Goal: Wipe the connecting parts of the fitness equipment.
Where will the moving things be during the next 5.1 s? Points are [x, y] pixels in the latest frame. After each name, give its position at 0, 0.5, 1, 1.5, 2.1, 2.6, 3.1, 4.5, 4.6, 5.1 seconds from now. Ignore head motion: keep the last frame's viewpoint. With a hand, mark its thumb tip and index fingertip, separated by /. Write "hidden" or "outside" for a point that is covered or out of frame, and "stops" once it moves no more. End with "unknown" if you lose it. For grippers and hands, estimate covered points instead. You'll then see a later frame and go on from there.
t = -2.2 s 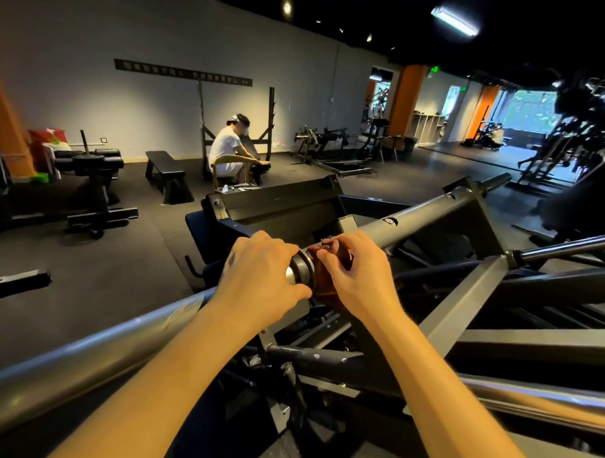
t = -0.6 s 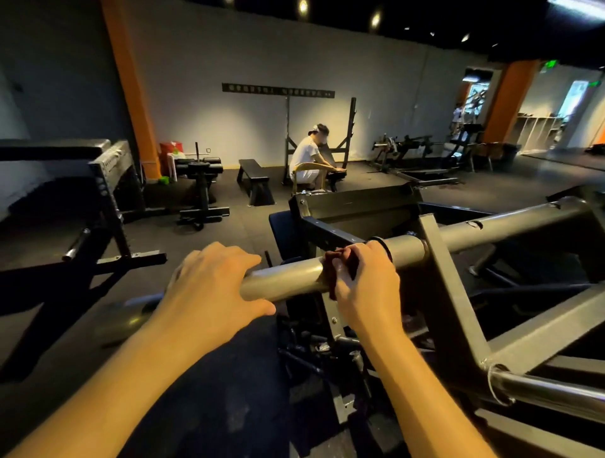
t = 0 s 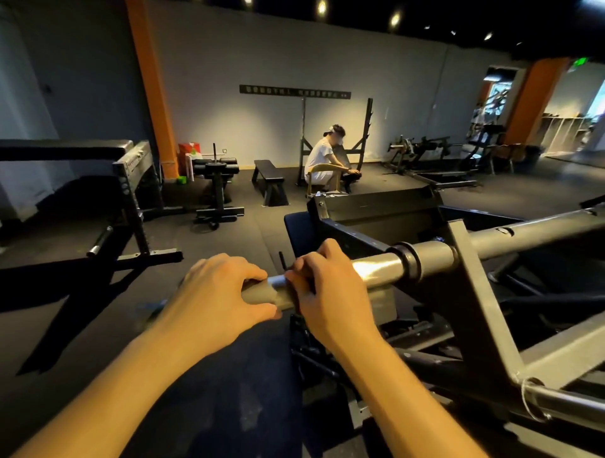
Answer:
dark red cleaning cloth: [302, 285] [345, 265] [310, 271] [322, 270] [321, 283] [265, 308] [163, 342] [56, 319] [71, 313] [182, 295]
left hand: [286, 307]/[274, 277] [304, 288]/[294, 270] [290, 291]/[282, 265] [158, 317]/[181, 287] [153, 325]/[168, 289] [146, 326]/[163, 289] [154, 320]/[162, 283] [53, 315]/[74, 298] [73, 307]/[82, 295] [181, 292]/[182, 289]
right hand: [290, 275]/[298, 268] [338, 246]/[347, 254] [303, 249]/[311, 260] [316, 253]/[327, 265] [319, 278]/[328, 267] [269, 298]/[270, 286] [173, 340]/[170, 323] [52, 309]/[68, 295] [69, 306]/[77, 295] [183, 289]/[187, 285]

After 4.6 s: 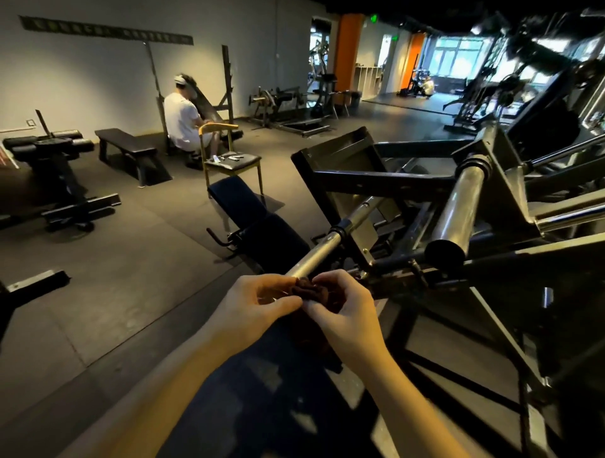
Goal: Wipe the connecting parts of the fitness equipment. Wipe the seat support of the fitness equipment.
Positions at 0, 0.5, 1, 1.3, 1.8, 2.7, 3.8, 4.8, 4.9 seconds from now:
dark red cleaning cloth: [311, 302] [281, 273] [293, 268] [302, 259] [319, 242] [329, 234] [333, 220] [447, 198] [441, 199]
left hand: [299, 299]/[307, 282] [272, 271]/[272, 268] [285, 274]/[287, 268] [294, 267]/[295, 262] [309, 253]/[310, 248] [322, 231]/[328, 227] [335, 208]/[345, 207] [401, 176]/[411, 173] [401, 177]/[411, 174]
right hand: [303, 298]/[308, 283] [280, 266]/[282, 260] [291, 269]/[292, 264] [301, 259]/[302, 255] [318, 241]/[319, 235] [331, 234]/[333, 230] [342, 211]/[345, 213] [448, 196]/[457, 195] [438, 195]/[451, 195]

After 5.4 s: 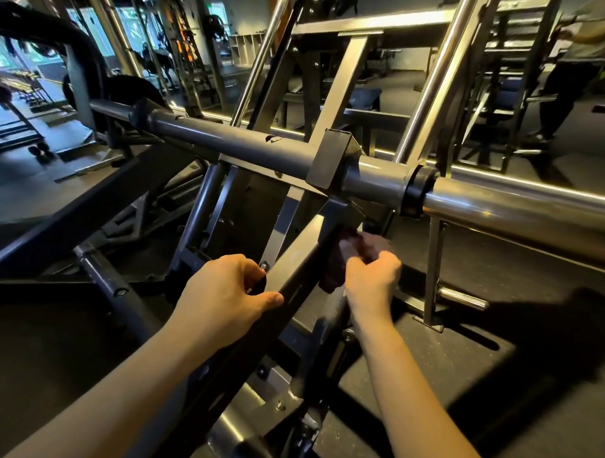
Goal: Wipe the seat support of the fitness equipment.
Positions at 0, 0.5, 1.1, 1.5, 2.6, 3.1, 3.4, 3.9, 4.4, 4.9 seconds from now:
dark red cleaning cloth: [347, 254] [336, 268] [346, 251] [355, 245] [290, 330] [302, 320] [279, 364] [260, 386] [228, 425] [234, 414]
left hand: [284, 294]/[266, 268] [284, 292]/[267, 266] [283, 295]/[267, 269] [284, 294]/[269, 268] [262, 316]/[252, 288] [262, 317]/[253, 285] [259, 316]/[251, 286] [197, 380]/[198, 335] [155, 453]/[157, 407] [150, 455]/[154, 396]
right hand: [349, 242]/[357, 234] [337, 257]/[343, 241] [351, 236]/[355, 224] [354, 231]/[357, 215] [284, 332]/[281, 316] [301, 310]/[296, 298] [270, 358]/[263, 343] [254, 379]/[250, 365] [225, 410]/[223, 395] [237, 388]/[240, 373]

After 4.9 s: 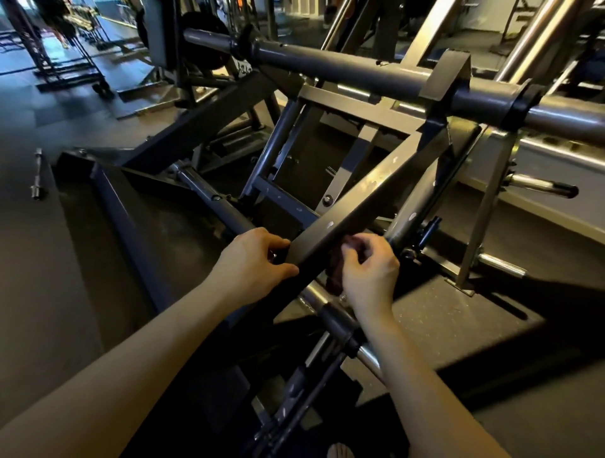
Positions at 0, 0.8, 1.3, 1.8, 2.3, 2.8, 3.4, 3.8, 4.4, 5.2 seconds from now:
dark red cleaning cloth: [343, 262] [340, 260] [335, 265] [327, 272] [275, 323] [247, 288] [246, 291] [252, 291] [279, 265] [320, 233]
left hand: [298, 265]/[292, 237] [286, 274]/[282, 251] [282, 274]/[277, 251] [261, 283]/[269, 261] [219, 293]/[233, 269] [266, 315]/[254, 262] [240, 296]/[254, 274] [268, 306]/[255, 275] [289, 294]/[289, 262] [326, 253]/[326, 227]
right hand: [346, 245]/[350, 235] [344, 243]/[351, 228] [337, 249]/[344, 235] [329, 256]/[336, 242] [285, 307]/[283, 290] [273, 278]/[274, 258] [300, 270]/[299, 244] [314, 266]/[336, 231] [325, 265]/[335, 232] [357, 234]/[365, 208]

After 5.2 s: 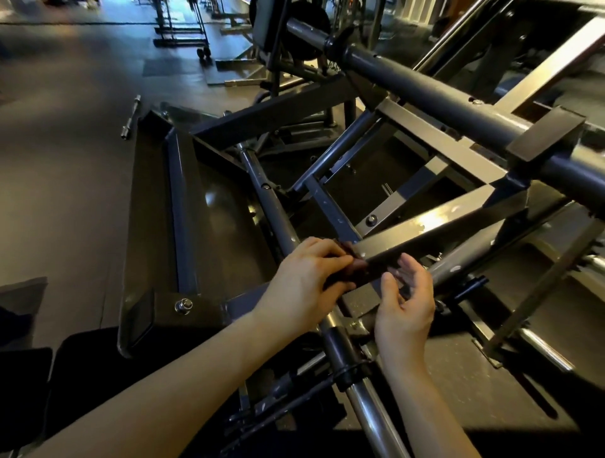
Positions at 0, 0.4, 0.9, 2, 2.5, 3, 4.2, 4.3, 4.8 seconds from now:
dark red cleaning cloth: [349, 262] [324, 272] [350, 253] [400, 236] [428, 223] [445, 217] [448, 210] [421, 220] [488, 173]
left hand: [348, 283]/[357, 257] [329, 290]/[344, 267] [356, 270]/[366, 256] [393, 250]/[414, 238] [422, 234]/[437, 219] [439, 227]/[454, 213] [445, 224]/[457, 210] [415, 237]/[429, 225] [491, 176]/[492, 183]
right hand: [387, 273]/[404, 250] [396, 269]/[408, 245] [400, 267]/[408, 249] [433, 265]/[442, 242] [438, 262]/[447, 241] [442, 258]/[454, 238] [451, 249]/[463, 224] [449, 249]/[462, 224] [458, 237]/[482, 214]

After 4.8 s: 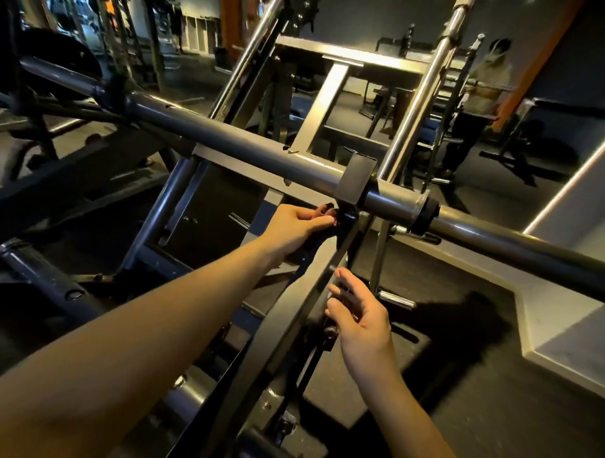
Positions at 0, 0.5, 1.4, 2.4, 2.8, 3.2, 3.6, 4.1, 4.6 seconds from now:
dark red cleaning cloth: [326, 217] [285, 274] [148, 457] [85, 340] [90, 322] [91, 305] [72, 306] [75, 302] [15, 292]
left hand: [330, 221]/[333, 225] [288, 271]/[295, 268] [142, 454]/[161, 427] [54, 337]/[73, 321] [59, 315]/[65, 304] [56, 289]/[61, 285] [37, 271]/[46, 275] [17, 258]/[29, 268] outside
right hand: [333, 297]/[341, 263] [296, 301]/[323, 264] [201, 345]/[192, 321] [116, 308]/[89, 307] [114, 284]/[95, 291] [104, 263]/[100, 272] [105, 275]/[95, 280] [105, 258]/[94, 265] [101, 296]/[93, 303]

